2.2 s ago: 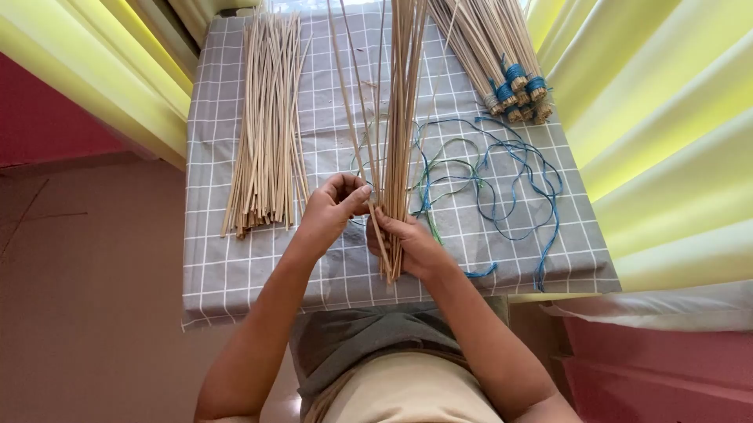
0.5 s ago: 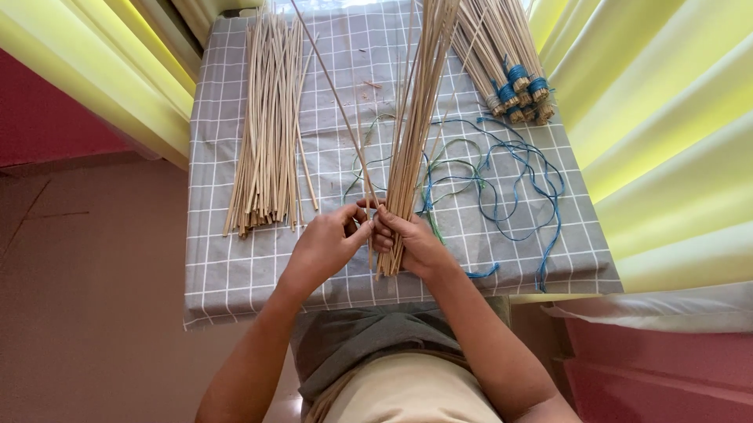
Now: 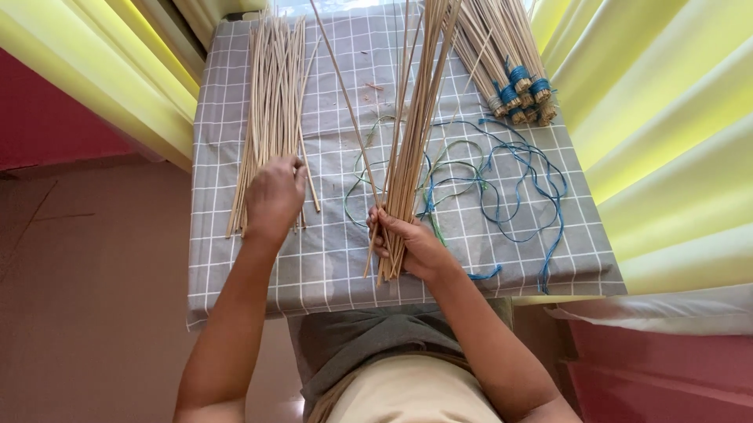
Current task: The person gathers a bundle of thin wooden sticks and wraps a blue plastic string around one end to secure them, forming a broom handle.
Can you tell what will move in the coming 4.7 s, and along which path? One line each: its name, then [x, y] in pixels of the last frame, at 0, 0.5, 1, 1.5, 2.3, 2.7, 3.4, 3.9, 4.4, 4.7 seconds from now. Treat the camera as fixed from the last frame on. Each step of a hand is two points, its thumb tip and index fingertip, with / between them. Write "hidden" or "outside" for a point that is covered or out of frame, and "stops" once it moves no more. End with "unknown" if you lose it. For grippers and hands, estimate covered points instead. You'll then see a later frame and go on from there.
left hand: [303, 172]/[301, 173] [290, 136]/[282, 134] [287, 132]/[284, 135] [289, 139]/[286, 136] [289, 123]/[285, 130] [335, 116]/[332, 121] [305, 168]/[289, 169] [308, 157]/[295, 164] [309, 168]/[287, 167] [309, 171]/[290, 173]

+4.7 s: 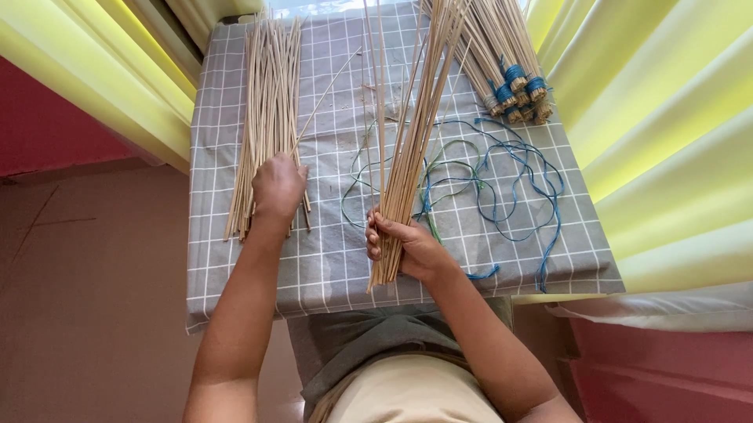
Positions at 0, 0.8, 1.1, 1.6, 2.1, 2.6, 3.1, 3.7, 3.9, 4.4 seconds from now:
bundle of thin wooden sticks: [414, 143] [418, 143] [421, 136] [405, 141] [385, 165] [398, 164] [399, 163] [347, 101] [352, 78] [347, 80]
left hand: [306, 173]/[287, 176] [275, 167]/[290, 176] [340, 203]/[357, 208] [371, 229]/[357, 215] [284, 140]/[235, 129] [273, 153]/[264, 123] [290, 152]/[275, 122] [367, 78]/[367, 89] [407, 96]/[399, 94] [392, 105]/[371, 137]
right hand: [377, 216]/[370, 223] [383, 208]/[373, 208] [381, 192]/[359, 185] [371, 209]/[358, 210] [361, 248]/[357, 258] [372, 246]/[367, 259] [371, 243]/[369, 256] [340, 189]/[345, 191] [328, 177]/[346, 186] [360, 205]/[364, 168]

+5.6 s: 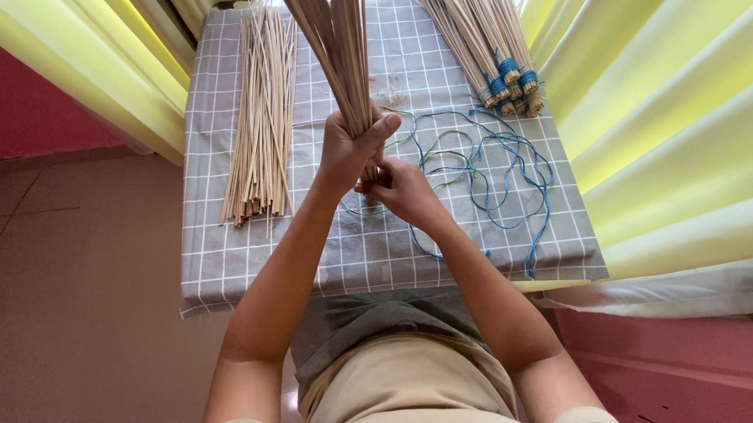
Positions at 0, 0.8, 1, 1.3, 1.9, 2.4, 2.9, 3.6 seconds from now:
bundle of thin wooden sticks: [347, 76] [358, 80] [346, 76] [334, 74] [249, 89] [240, 116] [233, 147] [227, 248]
left hand: [398, 110]/[384, 134] [395, 133]/[383, 159] [389, 125]/[380, 153] [388, 130]/[379, 154] [351, 129]/[347, 159] [343, 157]/[346, 188] [389, 236]/[421, 220] [350, 235]/[345, 240]
right hand: [359, 188]/[369, 184] [371, 191]/[368, 189] [368, 188]/[366, 184] [371, 190]/[373, 192] [362, 215]/[369, 188] [370, 236]/[382, 244] [378, 254]/[397, 266] [410, 208]/[408, 191]

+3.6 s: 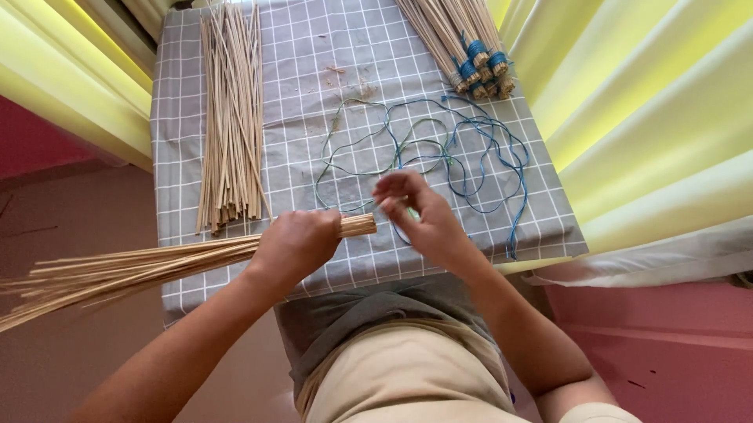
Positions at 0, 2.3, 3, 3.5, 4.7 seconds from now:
bundle of thin wooden sticks: [200, 258] [192, 235] [212, 254] [197, 272] [172, 267]
blue plastic string: [412, 162] [412, 55] [379, 165] [384, 164] [385, 174]
left hand: [327, 234]/[323, 239] [291, 155]/[283, 147] [324, 201]/[327, 190] [320, 213]/[321, 215] [356, 231]/[327, 211]
right hand: [381, 203]/[378, 185] outside [351, 196]/[335, 149] [367, 190]/[355, 186] [381, 200]/[374, 196]

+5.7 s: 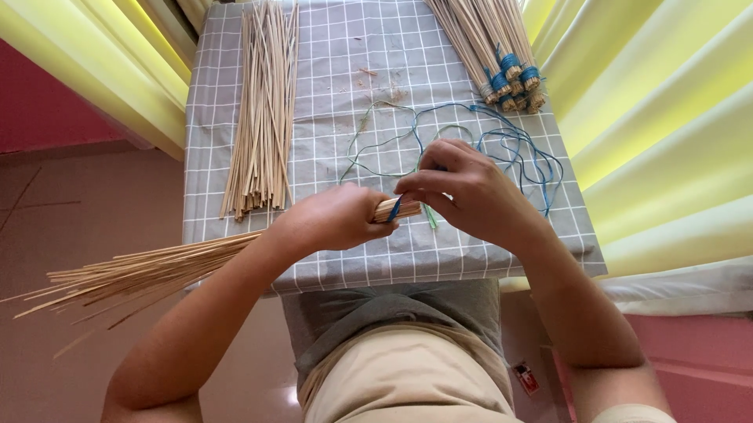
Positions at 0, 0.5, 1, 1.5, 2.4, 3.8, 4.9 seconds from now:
bundle of thin wooden sticks: [229, 253] [231, 252] [229, 245] [214, 224] [214, 221] [230, 249] [231, 249]
blue plastic string: [400, 200] [410, 202] [406, 212] [389, 200] [389, 195] [409, 212] [401, 204]
left hand: [391, 232]/[383, 228] [394, 248]/[385, 237] [394, 238]/[388, 229] [370, 186]/[361, 184] [369, 183]/[361, 186] [393, 232]/[388, 227] [393, 217]/[392, 209]
right hand: [406, 189]/[401, 189] [410, 187]/[409, 185] [403, 197]/[400, 200] [399, 223]/[396, 218] [393, 214]/[394, 211] [407, 197]/[404, 188] [410, 193]/[405, 185]

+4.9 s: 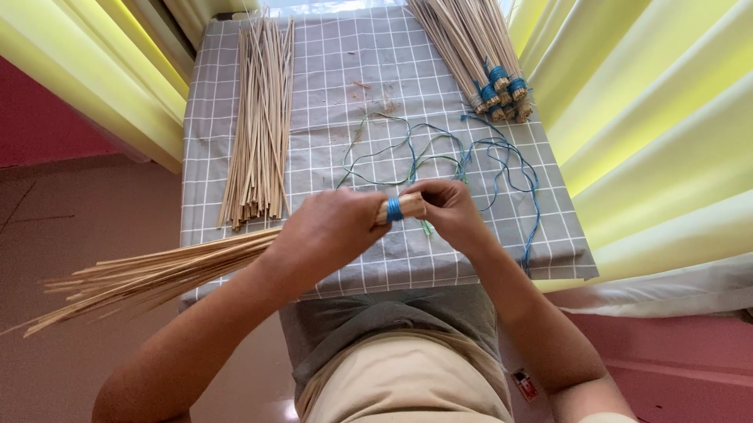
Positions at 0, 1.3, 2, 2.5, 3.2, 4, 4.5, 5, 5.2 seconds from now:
bundle of thin wooden sticks: [229, 255] [207, 243] [196, 245] [213, 275] [208, 265] [198, 254] [211, 262] [202, 269] [207, 281]
blue plastic string: [395, 209] [386, 205] [375, 200] [402, 247] [393, 230] [378, 212] [394, 225] [388, 230] [399, 247]
left hand: [388, 222]/[386, 214] [364, 216]/[360, 217] [350, 207]/[341, 209] [382, 263]/[383, 254] [377, 244]/[372, 238] [356, 228]/[351, 224] [373, 243]/[366, 240] [364, 245]/[362, 243] [374, 261]/[371, 257]
right hand: [404, 199]/[399, 191] [399, 204]/[395, 202] [389, 235]/[386, 230] [397, 205]/[391, 211] [402, 210]/[401, 217] [404, 245]/[402, 241] [410, 222]/[399, 229] [405, 218]/[401, 218] [401, 197]/[400, 199]

